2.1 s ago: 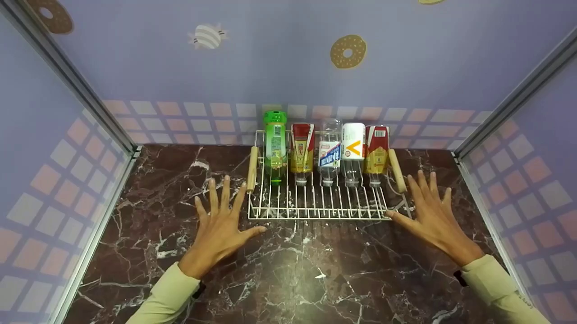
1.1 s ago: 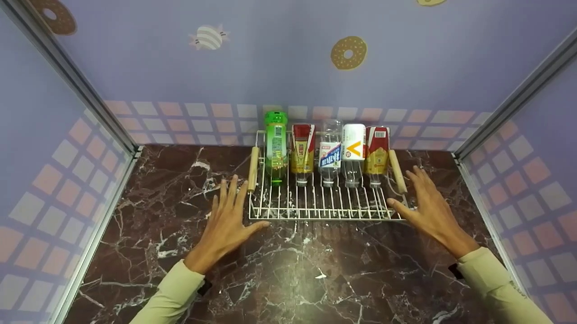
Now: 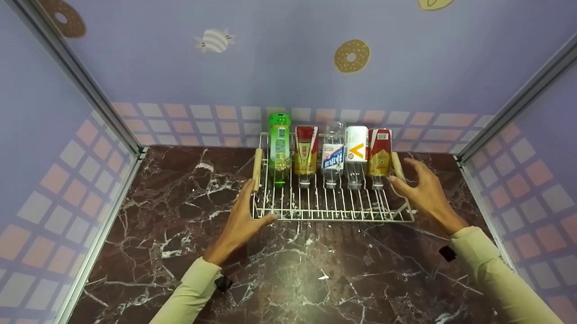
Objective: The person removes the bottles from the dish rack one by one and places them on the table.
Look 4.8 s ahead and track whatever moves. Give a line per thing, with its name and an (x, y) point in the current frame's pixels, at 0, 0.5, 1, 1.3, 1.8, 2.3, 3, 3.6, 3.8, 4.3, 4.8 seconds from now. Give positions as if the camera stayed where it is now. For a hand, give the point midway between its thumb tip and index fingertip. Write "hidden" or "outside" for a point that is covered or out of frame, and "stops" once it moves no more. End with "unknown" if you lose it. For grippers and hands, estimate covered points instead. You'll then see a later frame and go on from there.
red and yellow labeled bottle: (380, 157) (380, 157) (380, 157) (380, 157) (379, 156) (378, 156) (380, 155) (382, 159) (381, 163) (377, 169) (365, 184)
right hand: (395, 166) (387, 159) (383, 155) (381, 149) (379, 143) (374, 145) (379, 142) (383, 146) (382, 149) (377, 155) (363, 173)

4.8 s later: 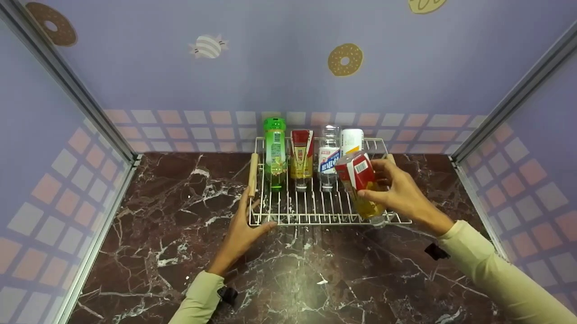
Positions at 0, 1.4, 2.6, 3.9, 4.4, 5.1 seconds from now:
red and yellow labeled bottle: (362, 187) (337, 220) (328, 232) (325, 246) (324, 248) (317, 242)
left hand: (259, 201) (258, 201) (281, 223) (311, 243) (314, 245) (308, 238)
right hand: (359, 176) (332, 210) (322, 226) (313, 237) (313, 243) (315, 236)

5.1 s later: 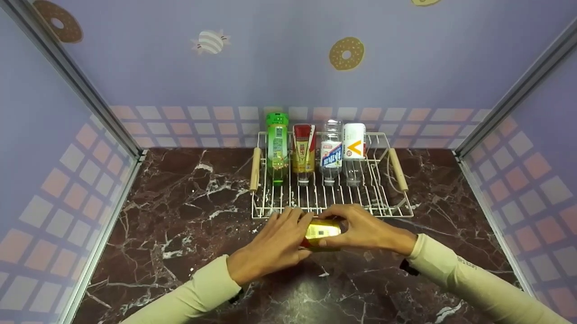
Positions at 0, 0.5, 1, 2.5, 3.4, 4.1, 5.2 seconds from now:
red and yellow labeled bottle: (318, 234) (301, 221) (281, 199) (240, 176) (227, 176) (226, 179) (230, 177)
left hand: (309, 231) (292, 221) (271, 200) (239, 177) (227, 176) (226, 176) (231, 176)
right hand: (316, 228) (322, 217) (327, 212) (335, 206) (337, 204) stops

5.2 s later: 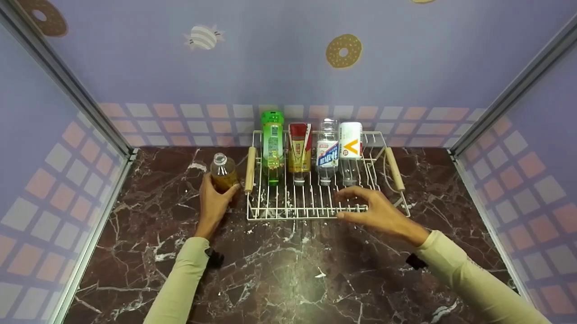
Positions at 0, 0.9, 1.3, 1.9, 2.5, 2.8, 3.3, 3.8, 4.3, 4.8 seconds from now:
left hand: (225, 175) (221, 184) (219, 189) (234, 195) (249, 197) (253, 197) stops
right hand: (334, 202) (339, 199) (341, 197) (344, 192) (349, 190) (352, 187) (355, 174) (359, 158) (355, 147) (350, 142)

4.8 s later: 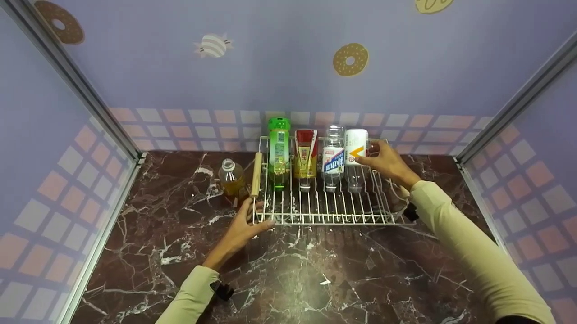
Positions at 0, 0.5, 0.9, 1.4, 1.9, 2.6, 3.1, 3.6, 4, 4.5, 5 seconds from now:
clear bottle with white and orange V label: (356, 160) (356, 160) (356, 160) (359, 157) (367, 160) (366, 171) (363, 178) (357, 185) (350, 195) (345, 206) (339, 212)
right hand: (356, 149) (350, 153) (347, 159) (351, 158) (362, 157) (361, 170) (358, 174) (353, 184) (350, 194) (347, 202) (344, 209)

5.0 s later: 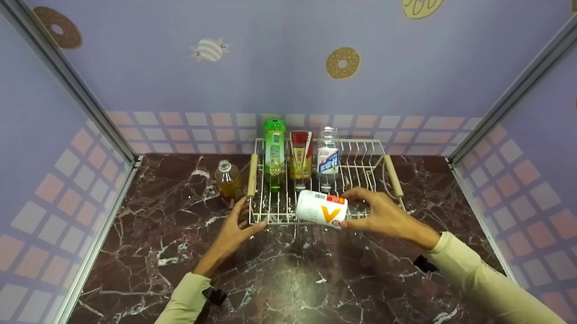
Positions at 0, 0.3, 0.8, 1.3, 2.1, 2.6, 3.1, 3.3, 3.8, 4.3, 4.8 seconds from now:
clear bottle with white and orange V label: (334, 211) (331, 213) (327, 218) (321, 226) (316, 235) (315, 241) (313, 244) (312, 246) (310, 246) (304, 246) (292, 238)
left hand: (252, 206) (247, 205) (251, 203) (274, 212) (296, 226) (302, 237) (306, 243) (307, 246) (309, 248) (300, 245) (285, 237)
right hand: (339, 208) (337, 210) (334, 215) (328, 221) (323, 231) (321, 237) (318, 240) (317, 242) (314, 242) (316, 240) (321, 230)

